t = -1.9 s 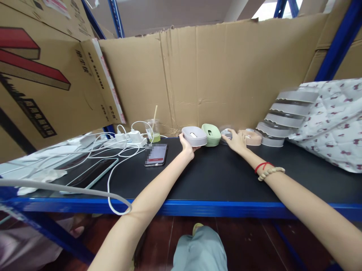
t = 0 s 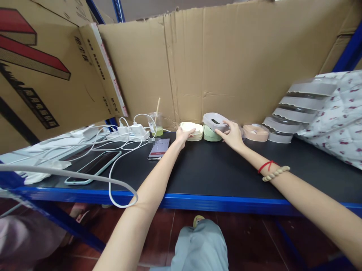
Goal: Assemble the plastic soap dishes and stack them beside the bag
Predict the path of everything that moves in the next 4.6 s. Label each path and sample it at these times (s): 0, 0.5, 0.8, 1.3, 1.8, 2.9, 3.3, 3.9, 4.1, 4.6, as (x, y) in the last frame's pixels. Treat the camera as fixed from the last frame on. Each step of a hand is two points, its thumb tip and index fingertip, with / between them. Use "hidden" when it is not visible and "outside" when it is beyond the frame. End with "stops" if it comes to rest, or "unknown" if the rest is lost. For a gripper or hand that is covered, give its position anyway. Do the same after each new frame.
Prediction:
gray soap dish shell: (215, 122) (217, 121) (224, 120) stops
pink soap dish shell: (255, 133) (255, 133) (255, 133) (255, 133) (254, 132) (214, 113) (208, 117) (202, 120) (199, 122) (204, 125)
clear plastic lid: (256, 128) (256, 128) (256, 128) (256, 128) (256, 128) (218, 109) (212, 112) (206, 113) (212, 110) (237, 126)
left hand: (195, 129)/(190, 125) (193, 134)/(187, 126) (193, 131)/(191, 124) (222, 145)/(225, 144) (227, 152)/(226, 154) (208, 122)/(204, 116) (207, 121)/(204, 117) (191, 122)/(199, 120) (191, 121)/(199, 120) (191, 123)/(204, 123)
right hand: (214, 131)/(220, 123) (214, 129)/(218, 123) (221, 125)/(220, 122) (246, 135)/(252, 131) (244, 133)/(260, 129) (220, 120)/(222, 111) (212, 126)/(215, 115) (205, 134)/(208, 117) (209, 129)/(215, 113) (232, 127)/(236, 121)

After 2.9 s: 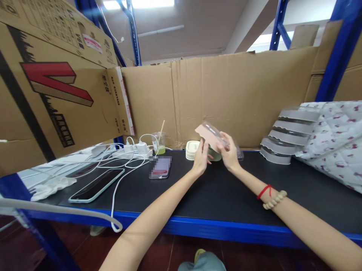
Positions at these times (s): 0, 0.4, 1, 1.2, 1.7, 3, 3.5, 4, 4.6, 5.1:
pink soap dish shell: (210, 137) (206, 140) (201, 143) (198, 143) (202, 147) (204, 148) (202, 147) (204, 140) (204, 141) (215, 137)
clear plastic lid: (215, 132) (210, 135) (203, 136) (209, 134) (235, 146) (234, 148) (230, 146) (235, 149) stops
left hand: (207, 142)/(203, 136) (206, 142)/(203, 137) (192, 143)/(199, 140) (191, 142)/(199, 140) (192, 143)/(204, 143) (194, 144)/(205, 144) (194, 144)/(204, 144) (203, 141)/(203, 136) (200, 137)/(204, 138) (192, 139)/(190, 137)
right hand: (218, 141)/(220, 133) (210, 147)/(213, 137) (204, 154)/(207, 138) (208, 149)/(213, 135) (231, 147)/(235, 142) (228, 152)/(235, 146) (232, 140)/(230, 140) (207, 150)/(205, 141) (210, 147)/(204, 148) (212, 146)/(211, 141)

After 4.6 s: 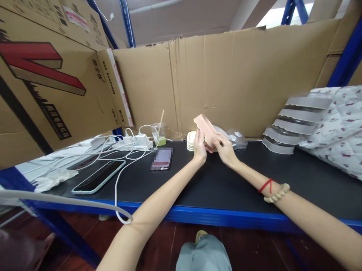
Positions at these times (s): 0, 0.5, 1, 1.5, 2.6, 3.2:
pink soap dish shell: (207, 131) (218, 127) (219, 131) stops
cream soap dish tray: hidden (188, 130) (191, 135) (194, 135) stops
left hand: (202, 127)/(206, 128) (194, 129)/(191, 128) (198, 138)/(194, 136) (191, 139)/(189, 136) (208, 152)/(214, 143) (210, 151)/(213, 145)
right hand: (213, 138)/(206, 139) (214, 137)/(213, 131) (214, 139)/(218, 130) (218, 139)/(217, 134) (221, 136)/(219, 131) (217, 139)/(226, 130)

